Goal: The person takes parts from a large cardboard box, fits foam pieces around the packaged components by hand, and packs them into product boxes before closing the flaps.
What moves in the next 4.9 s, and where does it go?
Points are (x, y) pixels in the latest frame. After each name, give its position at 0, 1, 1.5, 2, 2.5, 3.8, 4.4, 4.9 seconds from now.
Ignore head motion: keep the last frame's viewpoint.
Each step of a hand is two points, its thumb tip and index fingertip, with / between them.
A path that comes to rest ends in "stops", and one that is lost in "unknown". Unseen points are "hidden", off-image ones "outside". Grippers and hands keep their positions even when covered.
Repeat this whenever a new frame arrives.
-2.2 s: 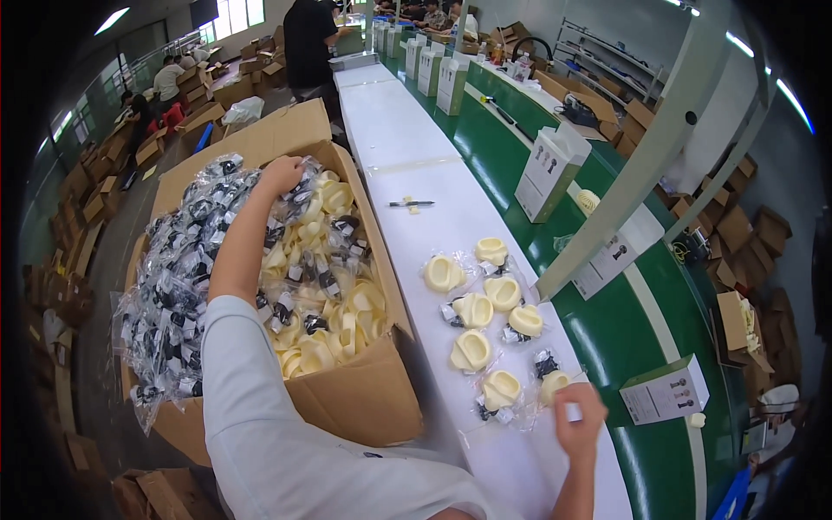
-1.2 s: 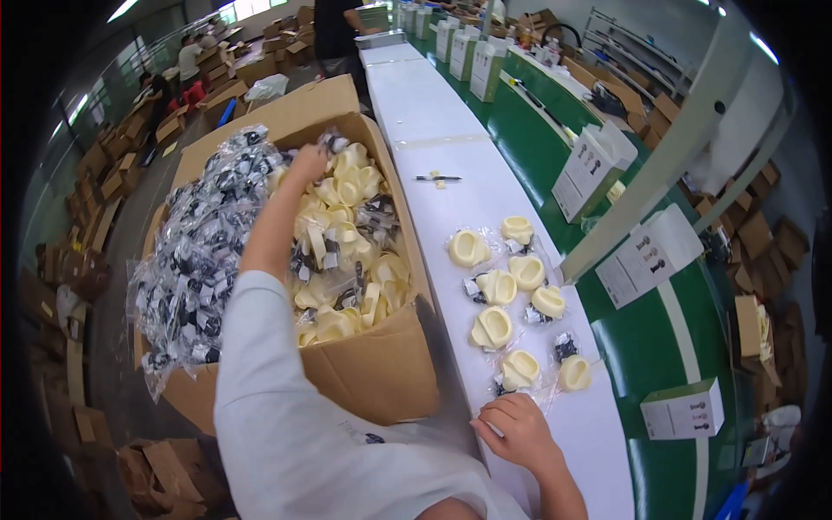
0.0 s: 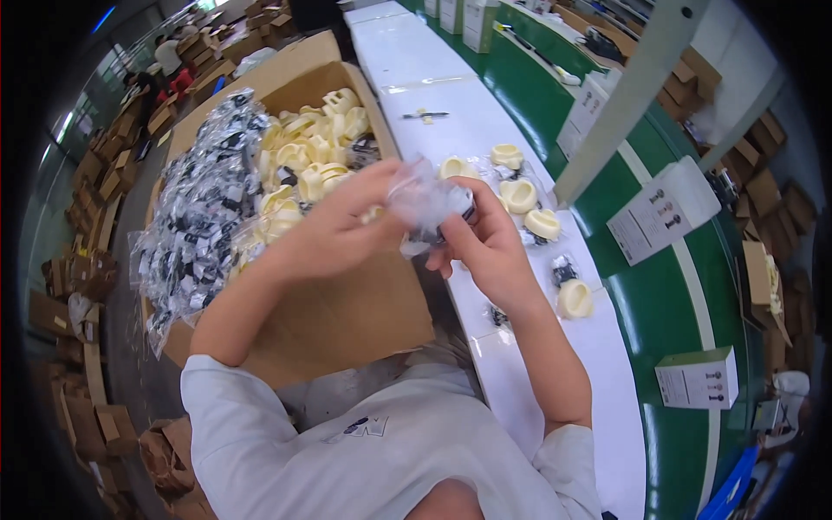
white and green product box: (660, 212) (660, 212) (646, 248) (658, 264) (666, 280) (685, 324) (710, 400) (710, 400)
cream part with bagged cable: (426, 204) (640, 255) (690, 222) (702, 248) hidden hidden hidden hidden
cream part with bagged cable: hidden hidden hidden hidden hidden hidden (334, 200) (339, 166)
left hand: (405, 210)/(422, 188) (678, 214)/(670, 237) (684, 185)/(687, 209) (698, 226)/(700, 216) (694, 253)/(697, 243) (689, 292)/(690, 290) (333, 219)/(328, 193) (327, 187)/(308, 170)
right hand: (437, 232)/(437, 196) (644, 277)/(666, 253) (686, 219)/(694, 215) (700, 259)/(718, 258) (716, 289)/(724, 291) (721, 335)/(725, 331) (665, 250)/(671, 246) (615, 255)/(619, 246)

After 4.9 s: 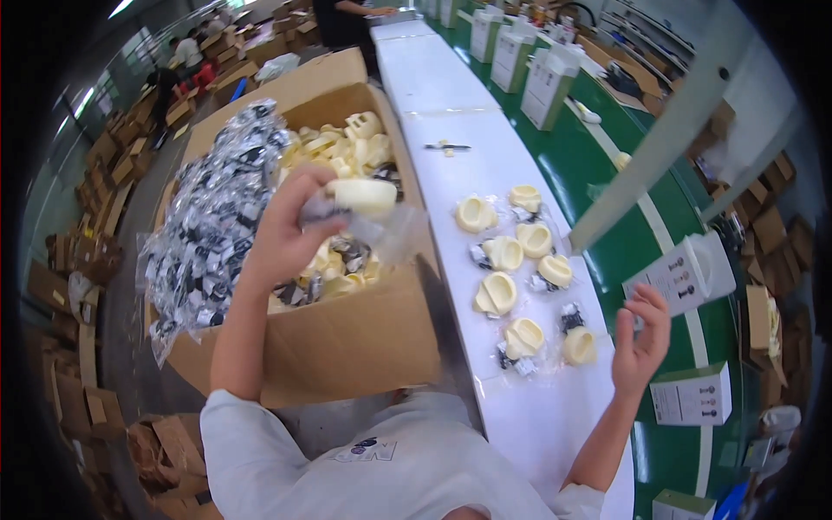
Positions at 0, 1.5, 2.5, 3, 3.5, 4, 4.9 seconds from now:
white and green product box: (679, 277) (679, 330) (690, 365) (675, 371) (704, 449) stops
cream molded part: hidden hidden hidden hidden (292, 224) (267, 161) (272, 175)
left hand: (347, 225)/(329, 207) (699, 293)/(696, 281) (694, 346)/(700, 334) (626, 239)/(647, 236) (301, 236)/(300, 231) (262, 141)/(277, 145) (277, 166)/(297, 160)
right hand: (624, 312)/(629, 304) (684, 320)/(700, 312) (699, 367)/(706, 369) (709, 381)/(715, 380) (698, 332)/(704, 326) (620, 296)/(625, 289) (318, 191)/(322, 173)

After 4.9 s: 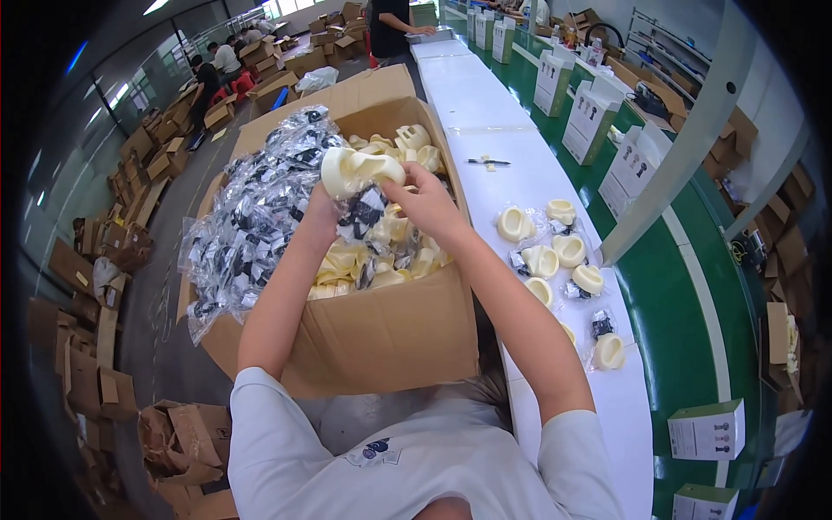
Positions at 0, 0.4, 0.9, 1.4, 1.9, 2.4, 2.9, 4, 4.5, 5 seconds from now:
white and green product box: (634, 169) (634, 169) (634, 169) (634, 169) (634, 169) (634, 169) (689, 235) (696, 266) (698, 268) (692, 276)
cream molded part: (338, 172) (310, 167) (426, 164) (663, 262) (668, 322) (690, 363) stops
cream part with bagged cable: hidden (396, 208) (464, 229) (632, 318) (682, 173) (681, 181) (679, 197) (681, 244) hidden hidden
left hand: (344, 164)/(362, 161) (317, 162)/(324, 169) (420, 149)/(435, 163) (627, 213)/(622, 226) (651, 311)/(646, 309) (682, 318)/(678, 317) (691, 233)/(689, 231) (677, 222)/(681, 214) (689, 242)/(690, 227) (691, 248)/(694, 238)
right hand: (383, 189)/(386, 174) (408, 184)/(415, 179) (473, 227)/(469, 199) (637, 321)/(643, 285) (690, 176)/(689, 170) (686, 178)/(684, 173) (676, 219)/(681, 208) (709, 267)/(712, 263) (701, 271)/(708, 264) (701, 274)/(706, 273)

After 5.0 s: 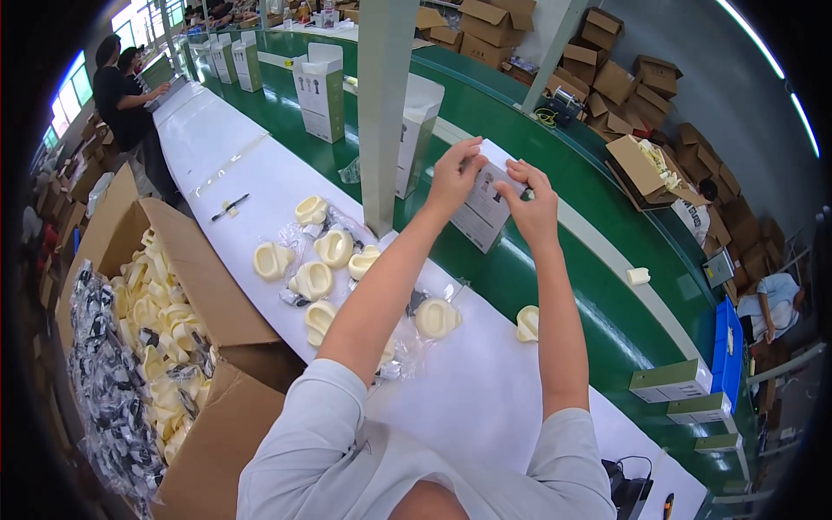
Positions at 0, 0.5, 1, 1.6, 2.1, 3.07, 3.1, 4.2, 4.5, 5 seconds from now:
white and green product box: (486, 198) (615, 274) stops
white and green product box: (415, 136) (415, 136) (415, 136) (415, 136) (415, 136) (480, 192) (480, 191) (501, 215) (513, 220) (514, 233)
cream molded part: (528, 324) (528, 324) (511, 285) (488, 236) (484, 134) (502, 174) (503, 172) hidden hidden hidden
bagged black cable: hidden hidden hidden (452, 183) (458, 121) hidden hidden hidden hidden hidden
left hand: (481, 158)/(481, 147) (172, 302)/(168, 294) (179, 264)/(174, 255) (462, 194)/(460, 169) (473, 103)/(470, 90) (468, 144)/(472, 138) (470, 146)/(472, 137) (495, 172)/(495, 161) (504, 191)/(502, 174) (282, 220)/(280, 217)
right hand: (507, 179)/(513, 174) (555, 255)/(564, 231) (533, 350)/(548, 318) (518, 217)/(504, 195) (482, 101)/(489, 101) (500, 187)/(523, 167) (500, 189)/(522, 170) (526, 197)/(531, 189) (524, 211)/(537, 201) (557, 203)/(570, 201)

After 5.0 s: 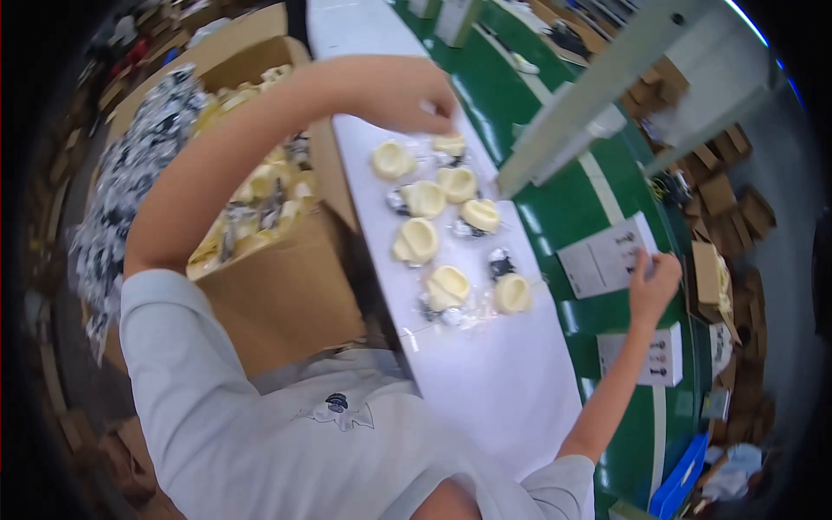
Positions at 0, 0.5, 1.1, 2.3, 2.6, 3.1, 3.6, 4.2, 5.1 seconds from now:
white and green product box: (607, 257) (698, 342) stops
white and green product box: (572, 136) (572, 136) (572, 136) (585, 193) (583, 201) (588, 215) (589, 225) (588, 236) (595, 258)
cream part with bagged cable: hidden (267, 174) (190, 139) (601, 150) (619, 198) (626, 208) hidden hidden hidden
left hand: (446, 130)/(438, 126) (264, 190)/(257, 160) (183, 125)/(191, 128) (593, 153)/(602, 157) (588, 129)/(591, 132) (606, 183)/(608, 174) (608, 189)/(611, 171) (617, 210)/(615, 198) (620, 243)/(627, 233)
right hand: (645, 254)/(656, 258) (359, 179)/(359, 171) (255, 133)/(252, 126) (595, 160)/(602, 157) (592, 183)/(599, 177) (632, 217)/(639, 214) (636, 229)/(639, 227) (627, 235)/(635, 234) (634, 270)/(640, 267)

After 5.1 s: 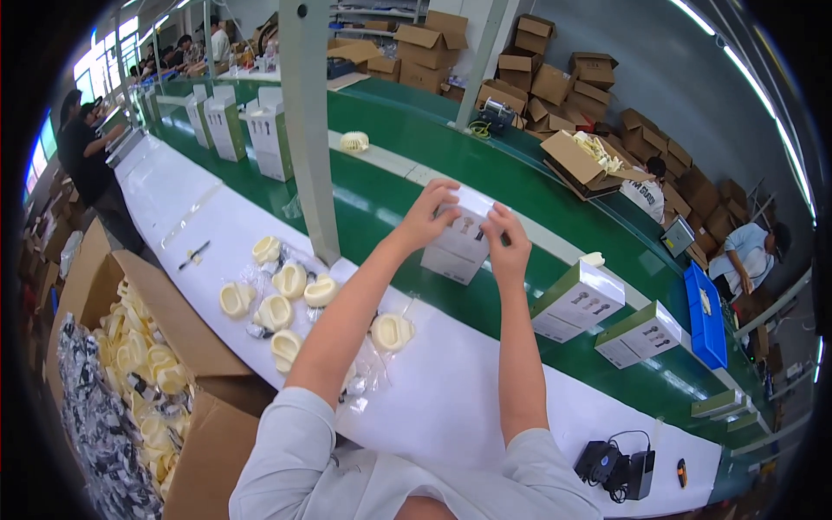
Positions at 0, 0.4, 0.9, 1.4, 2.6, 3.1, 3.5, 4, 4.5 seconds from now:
white and green product box: (462, 235) (488, 234) (519, 249) stops
cream part with bagged cable: hidden hidden (165, 359) (96, 354) (492, 227) (518, 241) (497, 207) (500, 238) (521, 232)
left hand: (456, 213)/(455, 200) (181, 277)/(181, 229) (184, 395)/(179, 384) (101, 358)/(100, 361) (479, 250)/(465, 228) (502, 212)/(506, 214) (467, 212)/(480, 212) (477, 205)/(489, 201) (519, 218)/(515, 194)
right hand: (487, 223)/(491, 215) (505, 199)/(512, 192) (195, 392)/(197, 371) (140, 390)/(142, 370) (489, 227)/(502, 206) (500, 249)/(529, 203) (490, 225)/(520, 190) (491, 257)/(505, 209) (508, 247)/(527, 196)

